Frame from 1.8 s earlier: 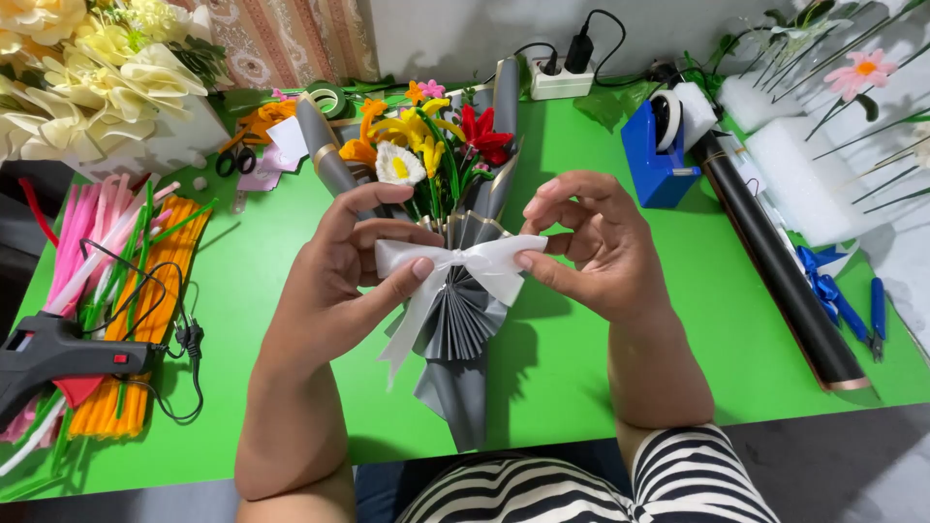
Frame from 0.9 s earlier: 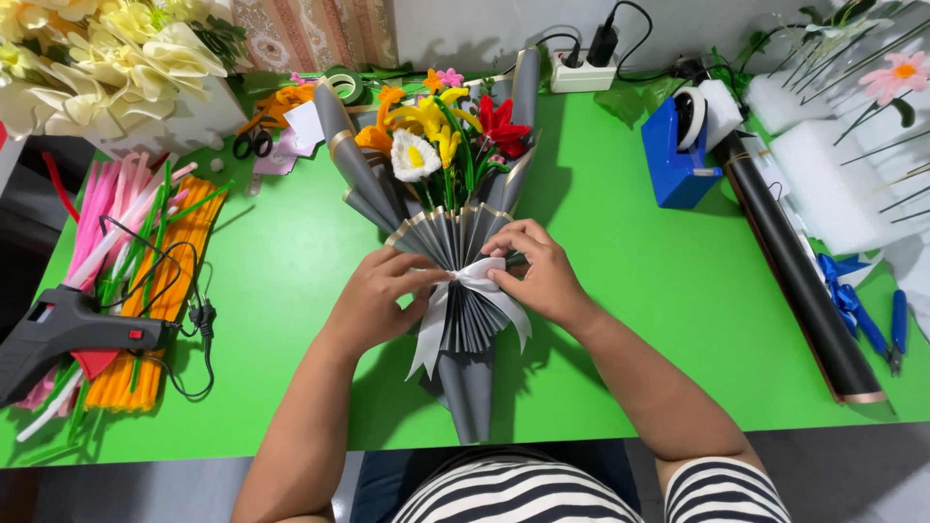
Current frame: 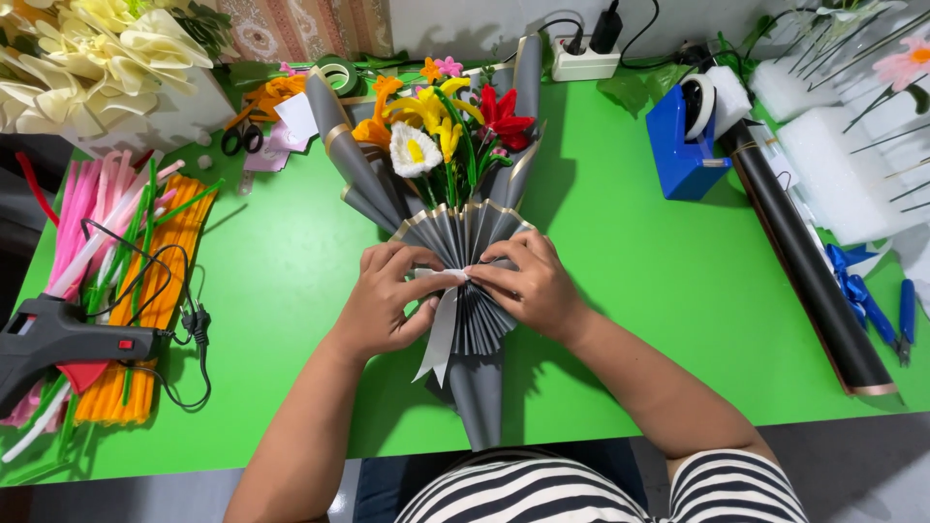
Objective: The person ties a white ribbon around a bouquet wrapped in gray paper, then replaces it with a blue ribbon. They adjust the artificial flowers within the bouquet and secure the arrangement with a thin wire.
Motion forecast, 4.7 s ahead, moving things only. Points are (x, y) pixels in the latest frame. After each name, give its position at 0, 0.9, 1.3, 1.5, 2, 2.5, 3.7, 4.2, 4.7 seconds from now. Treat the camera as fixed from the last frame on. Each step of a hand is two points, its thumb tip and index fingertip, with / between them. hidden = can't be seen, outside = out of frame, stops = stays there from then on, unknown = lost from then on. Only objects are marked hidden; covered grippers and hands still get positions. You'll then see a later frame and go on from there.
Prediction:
white satin ribbon bow: (459, 276) (457, 278) (464, 276) (471, 275) (466, 274) (469, 274) (532, 243) (535, 225) (538, 227)
left hand: (435, 300)/(460, 281) (432, 275)/(428, 265) (442, 309)/(461, 282) (442, 314)/(461, 282) (368, 259)/(380, 237) (438, 283)/(437, 262) (507, 284)/(493, 245) (509, 256)/(513, 236) (528, 252)/(538, 230)
right hand: (474, 274)/(469, 272) (472, 276)/(469, 273) (469, 283)/(467, 264) (521, 248)/(503, 235) (586, 190)/(571, 197) (496, 278)/(501, 254) (611, 288)/(627, 252) (555, 252)/(589, 255) (566, 228)/(566, 231)

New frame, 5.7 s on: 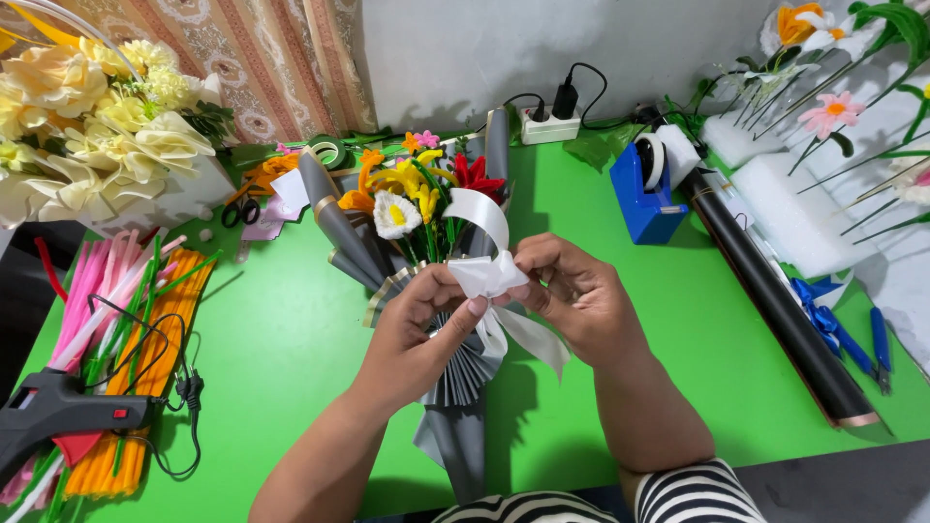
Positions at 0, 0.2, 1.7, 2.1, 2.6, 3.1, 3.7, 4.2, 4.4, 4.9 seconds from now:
white satin ribbon bow: (488, 279) (489, 277) (497, 283) (500, 280) (510, 292) (513, 287) (509, 303) stops
left hand: (485, 305)/(489, 285) (489, 311)/(488, 288) (489, 309)/(494, 295) (493, 308)/(500, 299) (495, 313)/(490, 296) (501, 318)/(494, 296) (495, 312)/(504, 306) (490, 307)/(510, 313) stops

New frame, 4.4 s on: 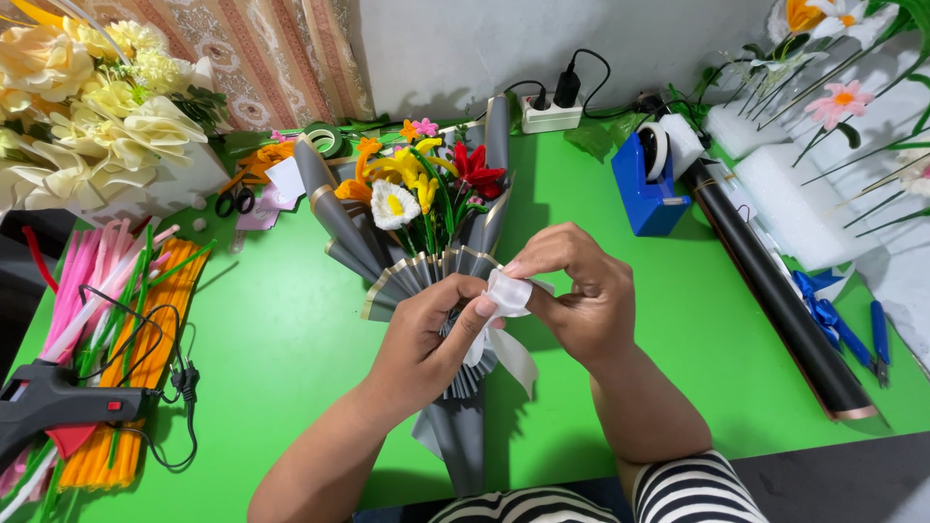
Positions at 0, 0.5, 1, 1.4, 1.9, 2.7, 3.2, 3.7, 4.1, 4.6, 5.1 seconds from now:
white satin ribbon bow: (507, 296) (509, 297) (504, 289) (503, 290) (486, 287) (476, 276) (489, 272) (493, 268) (494, 285) (479, 287) (481, 295)
left hand: (486, 296)/(505, 307) (490, 296)/(505, 302) (476, 291)/(484, 307) (493, 311)/(495, 310) (469, 291)/(468, 302) (483, 300)/(476, 286) (503, 313)/(490, 275) (501, 308)/(486, 269) (477, 302)/(486, 282) (458, 292)/(459, 278) (471, 293)/(480, 269)
right hand: (494, 275)/(511, 275) (500, 279)/(512, 275) (509, 285)/(509, 256) (507, 275)/(539, 257) (515, 311)/(571, 298) (493, 306)/(500, 282) (515, 292)/(528, 273) (496, 303)/(513, 280) (495, 307)/(515, 293) (491, 307)/(501, 293) (485, 312)/(493, 310)

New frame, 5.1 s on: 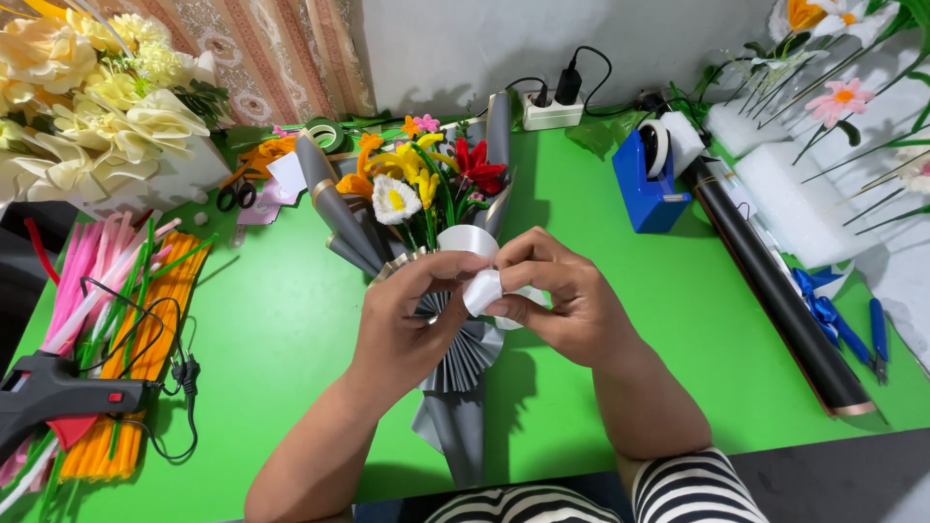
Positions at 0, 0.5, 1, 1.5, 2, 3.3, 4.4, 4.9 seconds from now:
white satin ribbon bow: (482, 285) (487, 282) (492, 270) (502, 270) (474, 267) (136, 282) (204, 271) (507, 264)
blue satin ribbon bow: (815, 299) (815, 299) (815, 299) (815, 299) (815, 299) (552, 248) (427, 337) (427, 337)
left hand: (473, 283)/(482, 259) (473, 292)/(486, 270) (502, 315)/(490, 251) (484, 316)/(471, 247) (453, 304)/(442, 264) (154, 320)/(111, 305) (245, 303)/(173, 276) (487, 302)/(466, 246)
right hand: (486, 302)/(494, 301) (481, 306)/(494, 293) (487, 290)/(508, 277) (500, 325)/(511, 205) (660, 228)/(674, 196) (560, 292)/(552, 286) (497, 277)/(498, 261) (480, 301)/(496, 290)

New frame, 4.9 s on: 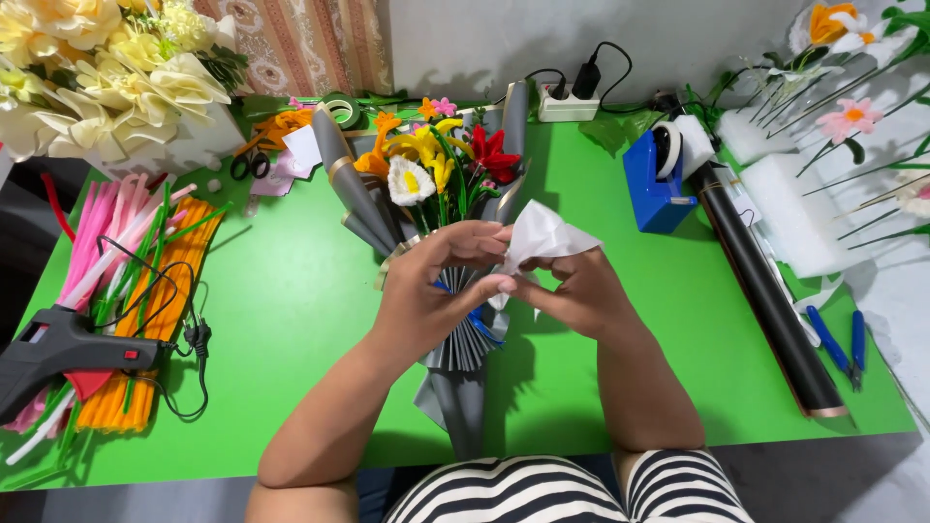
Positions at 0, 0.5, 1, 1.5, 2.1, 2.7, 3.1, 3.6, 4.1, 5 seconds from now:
white satin ribbon bow: (538, 241) (893, 259) (881, 273) (861, 296) stops
blue satin ribbon bow: (474, 317) (474, 317) (481, 287) (464, 291) (467, 263) (548, 244) (527, 253) (515, 249) (519, 263) (523, 259)
left hand: (514, 276)/(499, 221) (438, 262)/(438, 237) (454, 298)/(449, 267) (448, 294)/(442, 282) (445, 263)/(436, 226) (507, 257)/(504, 236) (507, 270)/(507, 250) (489, 267)/(489, 256) (490, 288)/(489, 272) (495, 279)/(497, 258)
right hand: (500, 277)/(515, 267) outside outside/(868, 280) (736, 158)/(726, 134) (465, 276)/(466, 256) (532, 260)/(559, 206) (523, 265)/(548, 208) (507, 294)/(519, 220) (535, 264)/(559, 201) (530, 272)/(530, 241)

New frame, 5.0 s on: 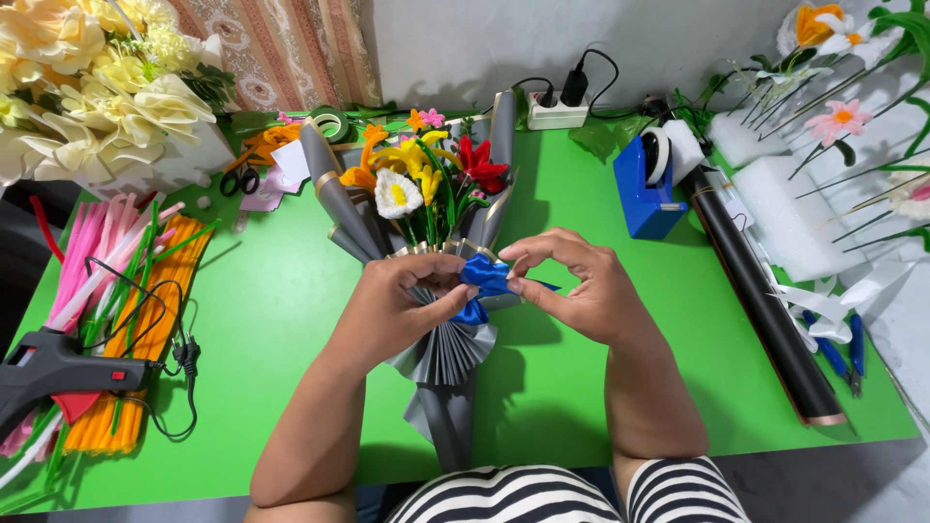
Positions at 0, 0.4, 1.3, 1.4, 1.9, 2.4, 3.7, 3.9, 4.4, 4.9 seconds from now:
blue satin ribbon bow: (480, 283) (492, 288) (496, 283) (492, 284) (470, 265) (478, 266) (456, 252) (450, 249) stops
left hand: (472, 295)/(475, 273) (488, 314)/(484, 275) (478, 279)/(487, 271) (479, 284)/(489, 281) (470, 276)/(469, 262) (472, 279)/(470, 267) (449, 261)/(448, 250) (444, 257)/(445, 248) (444, 261)/(444, 253) (438, 266)/(440, 258)
right hand: (508, 287)/(507, 256) (498, 290)/(493, 244) (509, 313)/(510, 322) (498, 317)/(496, 330) (491, 320)/(476, 320) (534, 258)/(555, 227) (713, 176)/(727, 170) (712, 185)/(726, 182) (675, 186)/(693, 171) (734, 213)/(740, 183)

